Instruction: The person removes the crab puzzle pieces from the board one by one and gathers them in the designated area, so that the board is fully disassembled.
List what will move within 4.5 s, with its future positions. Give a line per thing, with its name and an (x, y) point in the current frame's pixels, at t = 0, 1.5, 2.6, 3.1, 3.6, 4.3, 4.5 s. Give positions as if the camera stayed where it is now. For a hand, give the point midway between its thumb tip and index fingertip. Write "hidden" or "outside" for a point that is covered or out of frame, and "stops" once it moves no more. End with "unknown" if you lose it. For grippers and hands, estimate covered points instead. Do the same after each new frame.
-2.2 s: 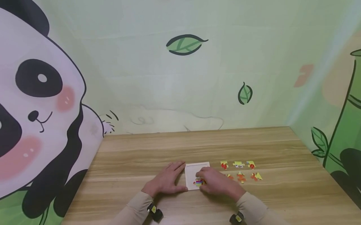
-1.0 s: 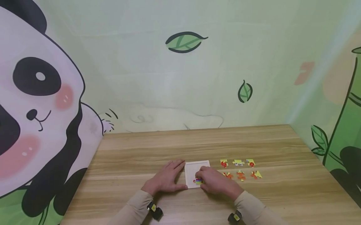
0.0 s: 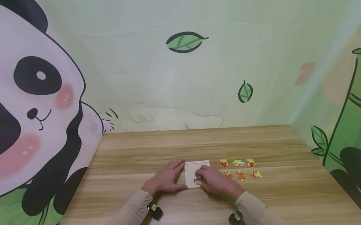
puzzle piece with purple and blue stripes: (198, 181) (200, 177) (206, 174) (214, 172) (226, 174) (235, 179) (239, 182)
right hand: (195, 176) (196, 174) (201, 171) (207, 169) (218, 171) (227, 176) (230, 178)

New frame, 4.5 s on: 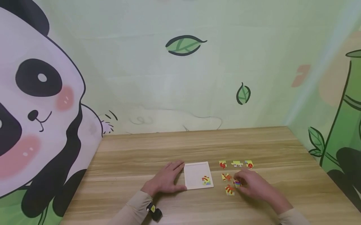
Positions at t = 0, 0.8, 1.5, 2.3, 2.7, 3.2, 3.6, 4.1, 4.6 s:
puzzle piece with purple and blue stripes: (237, 182) (242, 190) (244, 195) stops
right hand: (229, 179) (234, 185) (235, 187) (229, 177) (220, 173) (212, 170) (205, 171) (200, 174) (200, 175)

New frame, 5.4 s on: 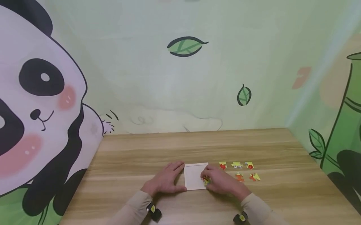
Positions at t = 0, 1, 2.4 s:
yellow corner puzzle piece with red crab legs: (207, 181) (221, 177) hidden
right hand: (200, 177) (213, 172) unknown

